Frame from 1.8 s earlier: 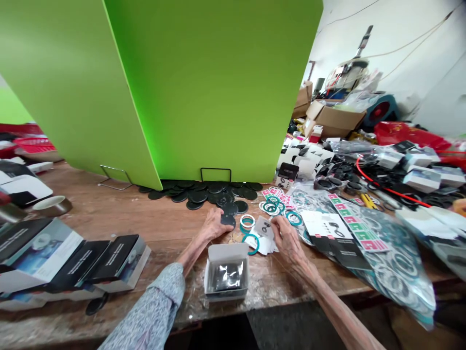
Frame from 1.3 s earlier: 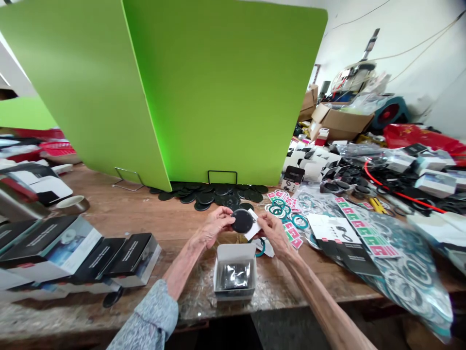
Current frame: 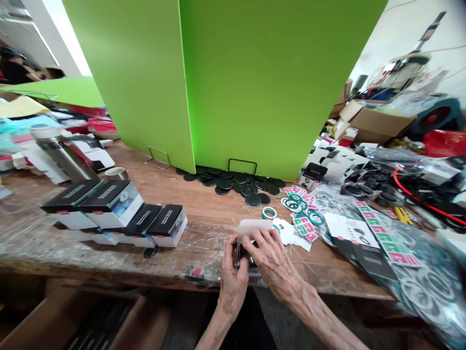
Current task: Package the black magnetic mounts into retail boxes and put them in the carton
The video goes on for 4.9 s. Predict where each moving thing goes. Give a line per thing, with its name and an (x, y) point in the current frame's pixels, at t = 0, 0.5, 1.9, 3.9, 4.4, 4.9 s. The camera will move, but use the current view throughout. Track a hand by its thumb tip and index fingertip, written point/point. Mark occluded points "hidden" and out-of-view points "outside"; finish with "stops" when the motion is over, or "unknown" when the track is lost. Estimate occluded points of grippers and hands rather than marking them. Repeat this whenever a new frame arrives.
black and white retail box: (250, 248) (254, 253) (252, 258) hidden hidden hidden
left hand: (247, 254)/(243, 238) (245, 261)/(235, 242) (242, 268)/(250, 259) unknown
right hand: (261, 254)/(243, 240) (275, 255)/(266, 235) (268, 268)/(256, 250) (331, 191)/(331, 185) (317, 167)/(319, 167) (334, 163)/(337, 158)

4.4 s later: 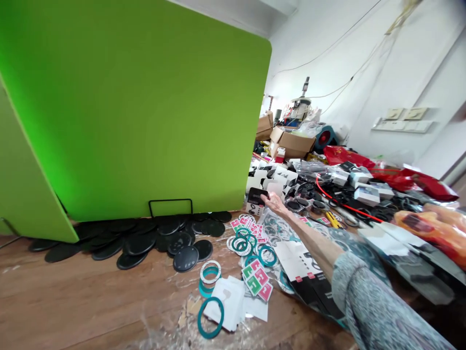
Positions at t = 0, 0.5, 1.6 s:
right hand: (261, 195)/(263, 193) (275, 188)/(276, 182) (269, 184)/(271, 185)

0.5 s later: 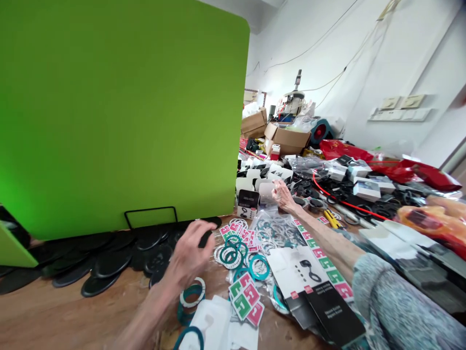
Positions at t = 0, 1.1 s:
left hand: (210, 238)/(214, 232) (260, 200)/(257, 197)

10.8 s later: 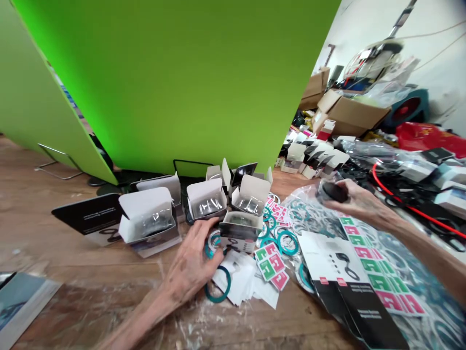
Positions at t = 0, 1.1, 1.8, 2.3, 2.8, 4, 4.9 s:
open retail box with white flap: (240, 231) (240, 231) (240, 231) (240, 231) (240, 231) (224, 235) (203, 231)
bagged black magnetic mount: (333, 192) hidden hidden hidden (135, 321) (103, 338) (110, 348)
right hand: (326, 205)/(332, 191) (356, 192)/(365, 193) unknown

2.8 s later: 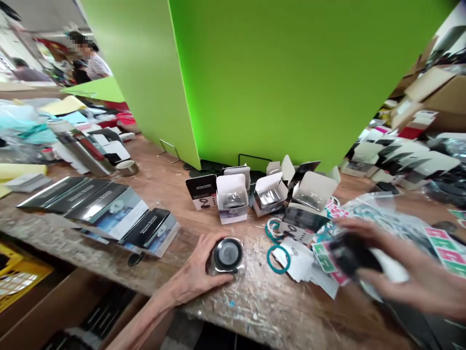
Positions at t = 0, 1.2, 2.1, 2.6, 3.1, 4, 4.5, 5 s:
open retail box with white flap: (301, 224) (284, 217) (271, 208) stops
bagged black magnetic mount: (227, 255) (212, 257) (215, 264) (214, 268) stops
green and pink sticker card: hidden hidden hidden (337, 259) (357, 267) (254, 265) stops
green and pink sticker card: hidden hidden hidden hidden hidden (228, 299) (210, 269) (210, 269)
green and pink sticker card: hidden hidden hidden hidden hidden (215, 333) (186, 336) hidden
left hand: (231, 274)/(230, 237) (219, 274)/(214, 239) (221, 281)/(219, 245) (207, 269)/(200, 243) (350, 281)/(339, 261) (221, 310)/(227, 319) (189, 318)/(194, 332) (276, 336)/(279, 330)

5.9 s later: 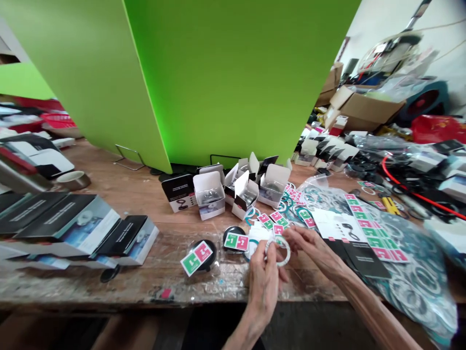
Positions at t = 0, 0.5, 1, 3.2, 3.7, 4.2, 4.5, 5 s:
white and teal ring: (278, 251) (197, 254) stops
white and teal ring: hidden hidden (294, 210) (240, 240) stops
foldable printed retail box: (348, 240) (348, 240) (348, 240) outside outside outside outside (203, 307)
left hand: (277, 243)/(281, 256) (195, 246)/(197, 238) (207, 262)/(192, 230) outside/(205, 319) outside outside (223, 342)/(218, 290) (212, 318)/(204, 279)
right hand: (287, 230)/(286, 241) (287, 208)/(284, 208) (300, 208)/(301, 210) (255, 342)/(247, 307) unknown

